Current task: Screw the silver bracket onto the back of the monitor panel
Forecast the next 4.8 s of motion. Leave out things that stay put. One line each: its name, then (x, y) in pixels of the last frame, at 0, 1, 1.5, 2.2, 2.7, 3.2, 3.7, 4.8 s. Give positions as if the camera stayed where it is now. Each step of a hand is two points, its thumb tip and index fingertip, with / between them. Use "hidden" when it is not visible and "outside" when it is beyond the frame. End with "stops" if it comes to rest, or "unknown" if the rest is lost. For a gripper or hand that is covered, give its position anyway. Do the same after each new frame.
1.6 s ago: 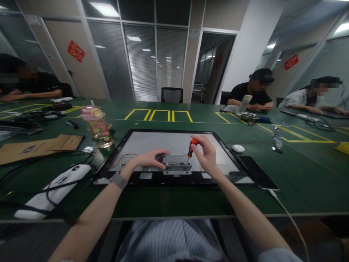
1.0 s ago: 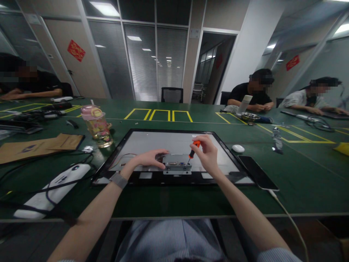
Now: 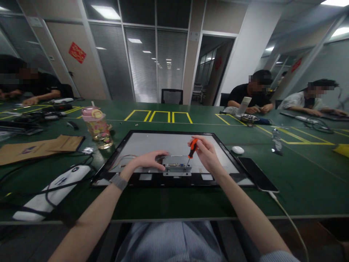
right hand: (198, 141)/(193, 139) (194, 145)/(192, 139) (192, 146)/(191, 139) (197, 145)/(192, 139) (198, 142)/(193, 141) (200, 140)/(195, 140) (198, 141)/(195, 140) (194, 146)/(192, 139)

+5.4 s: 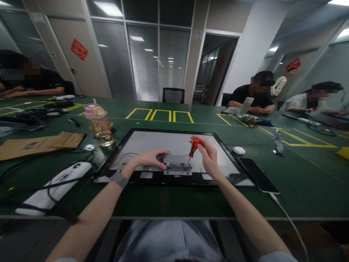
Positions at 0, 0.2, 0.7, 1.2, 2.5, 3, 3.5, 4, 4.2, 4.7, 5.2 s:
orange and black screwdriver: (193, 151) (193, 152) (192, 152) (193, 152) (193, 153) (193, 152) (193, 150) (185, 153) stops
right hand: (198, 145)/(193, 137) (194, 145)/(194, 139) (197, 143)/(194, 140) (196, 144)/(194, 140) (197, 145)/(194, 140) (197, 149)/(193, 137) (197, 146)/(199, 136) (188, 150)/(192, 141) stops

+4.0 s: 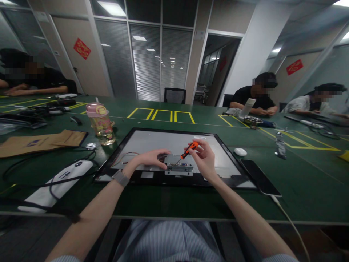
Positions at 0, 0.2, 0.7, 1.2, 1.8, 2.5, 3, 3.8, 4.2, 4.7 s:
orange and black screwdriver: (186, 154) (186, 154) (185, 154) (184, 155) (180, 156) (177, 153) stops
right hand: (190, 150)/(193, 142) (189, 151)/(193, 142) (188, 151)/(192, 143) (188, 152)/(190, 143) (182, 155)/(183, 145) (184, 147)/(179, 141) (184, 151)/(181, 141) (181, 153)/(180, 146) (184, 152)/(178, 142) (182, 154)/(178, 142)

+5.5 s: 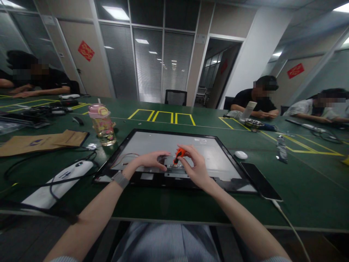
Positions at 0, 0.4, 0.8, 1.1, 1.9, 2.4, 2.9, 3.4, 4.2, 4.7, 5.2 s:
right hand: (180, 158)/(177, 146) (179, 158)/(178, 147) (179, 159)/(178, 145) (179, 158)/(179, 148) (179, 160)/(177, 147) (181, 159)/(176, 148) (179, 163)/(174, 154) (181, 159)/(178, 148) (180, 158)/(179, 147) (181, 157)/(180, 147) (180, 158)/(178, 150)

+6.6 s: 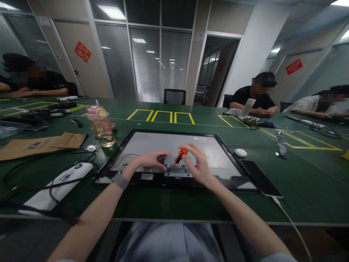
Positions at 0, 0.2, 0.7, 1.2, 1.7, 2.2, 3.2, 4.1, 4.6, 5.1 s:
right hand: (183, 156)/(179, 149) (181, 155)/(180, 148) (180, 157)/(178, 148) (180, 155)/(180, 144) (180, 156)/(181, 142) (180, 155)/(180, 147) stops

